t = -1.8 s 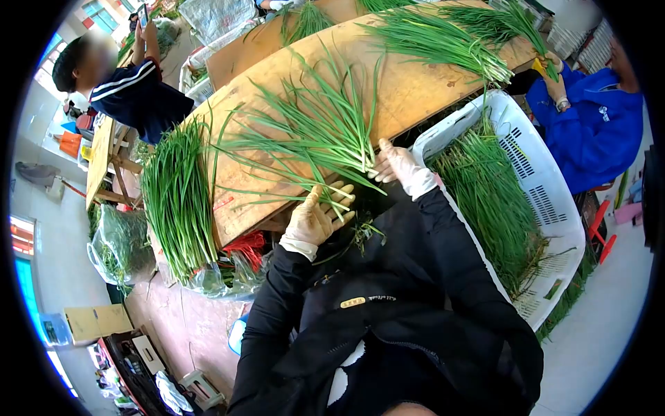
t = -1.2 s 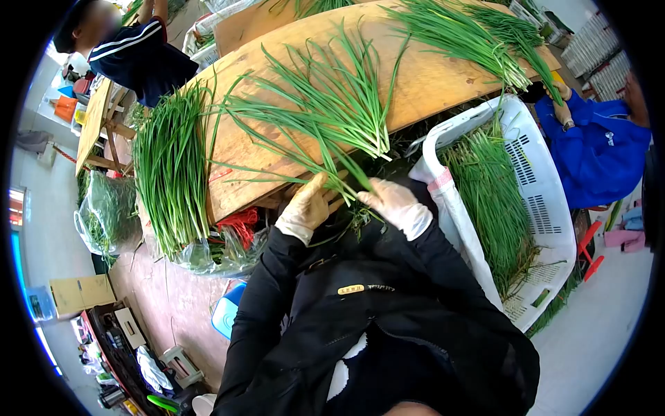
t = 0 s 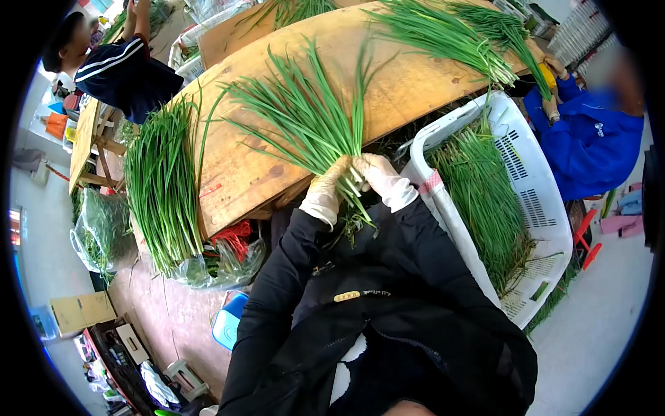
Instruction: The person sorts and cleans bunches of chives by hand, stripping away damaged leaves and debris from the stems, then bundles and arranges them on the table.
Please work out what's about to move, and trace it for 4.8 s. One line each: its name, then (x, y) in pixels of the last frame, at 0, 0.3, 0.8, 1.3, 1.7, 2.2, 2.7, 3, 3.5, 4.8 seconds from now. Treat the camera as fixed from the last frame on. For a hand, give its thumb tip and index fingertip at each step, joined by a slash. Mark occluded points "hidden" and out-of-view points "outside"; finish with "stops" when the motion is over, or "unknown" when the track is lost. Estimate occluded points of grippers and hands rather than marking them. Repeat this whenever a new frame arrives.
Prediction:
bunch of green chives: (315, 127) (311, 136) (311, 134) (305, 138) (301, 139) (294, 135) (297, 136) (296, 136) (292, 135) (270, 157)
left hand: (339, 161)/(345, 160) (327, 179)/(339, 172) (335, 173)/(343, 170) (331, 179)/(340, 172) (315, 168)/(339, 164) (331, 180)/(331, 178) (322, 187)/(328, 176) (327, 188)/(332, 171) (312, 173)/(327, 159) (305, 193)/(313, 181)
right hand: (353, 158)/(350, 166) (372, 160)/(366, 174) (358, 158)/(357, 163) (364, 160)/(371, 152) (393, 163)/(397, 167) (405, 163)/(411, 157) (348, 187)/(360, 172) (344, 213)/(352, 160) (351, 158)/(340, 175) (326, 215)/(341, 211)

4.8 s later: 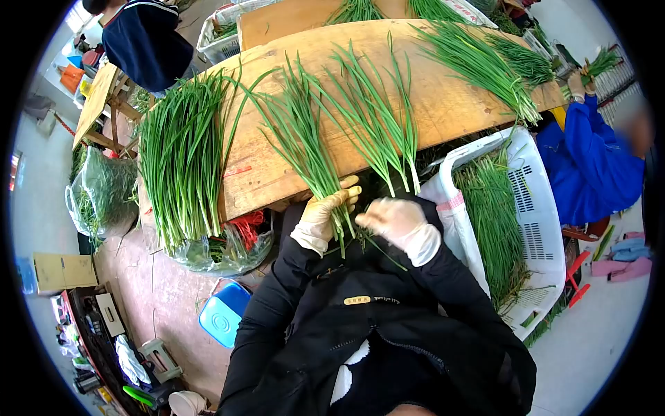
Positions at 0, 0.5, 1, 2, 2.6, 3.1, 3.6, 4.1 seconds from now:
bunch of green chives: (314, 149) (322, 146) (346, 135) (354, 144) (339, 178) stops
left hand: (345, 191)/(352, 181) (358, 181)/(364, 175) (378, 175)/(385, 170) (372, 192)/(379, 178) (352, 235)/(361, 234) stops
right hand: (363, 216)/(375, 215) (419, 165)/(433, 172) (403, 170)/(410, 172) (369, 219)/(374, 227) (363, 90)/(354, 86) (326, 113)/(332, 94) (339, 96)/(345, 82) (374, 126)/(355, 99)

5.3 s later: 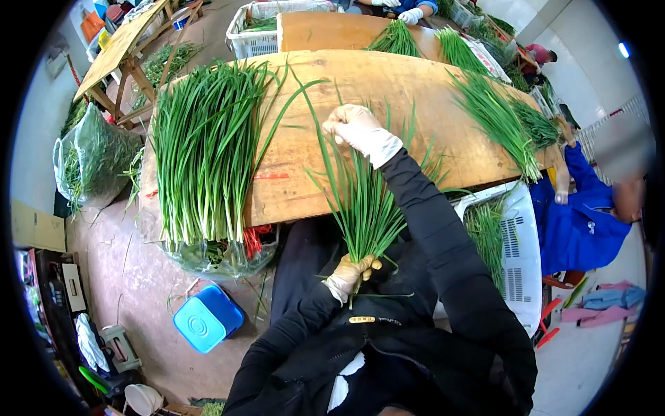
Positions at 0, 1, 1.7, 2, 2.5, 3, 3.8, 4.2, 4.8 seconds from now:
bunch of green chives: (364, 203) (418, 198) (482, 124) (439, 77) (481, 55) (400, 23) (391, 37) (424, 103) (401, 175)
left hand: (372, 255)/(376, 258) (409, 287)/(410, 276) (476, 149)/(470, 108) (458, 86)/(460, 85) (531, 74)/(526, 53) (428, 28)/(425, 25) (476, 71)/(468, 58) (470, 42)/(435, 1) (385, 221)/(386, 223)
right hand: (332, 125)/(334, 127) (428, 242)/(388, 213) (488, 121)/(487, 86) (463, 156)/(460, 110) (435, 85)/(446, 59) (410, 136)/(414, 107) (374, 136)/(377, 119) (388, 193)/(368, 189) (392, 227)/(373, 226)

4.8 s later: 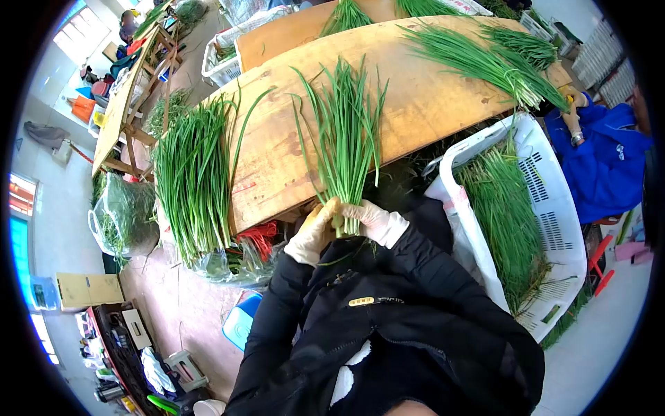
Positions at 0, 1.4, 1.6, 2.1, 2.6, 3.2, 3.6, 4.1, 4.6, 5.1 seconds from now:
bunch of green chives: (344, 151) (347, 147) (336, 142) (387, 126) (348, 65) (168, 188) (175, 185) (172, 186) (180, 190) (180, 190)
left hand: (334, 201)/(348, 201) (369, 200)/(379, 194) (363, 202)/(367, 202) (377, 239)/(379, 235) (336, 147)/(317, 124) (138, 217)/(137, 199) (161, 209)/(149, 192) (199, 219)/(163, 177) (203, 219)/(180, 181) (201, 215)/(181, 180)
right hand: (346, 204)/(334, 207) (367, 218)/(379, 219) (375, 218)/(374, 222) (355, 161)/(343, 153) (282, 125)/(279, 111) (151, 148)/(147, 156) (164, 169)/(161, 173) (164, 176)/(162, 182) (226, 216)/(239, 218) (208, 214)/(219, 211)

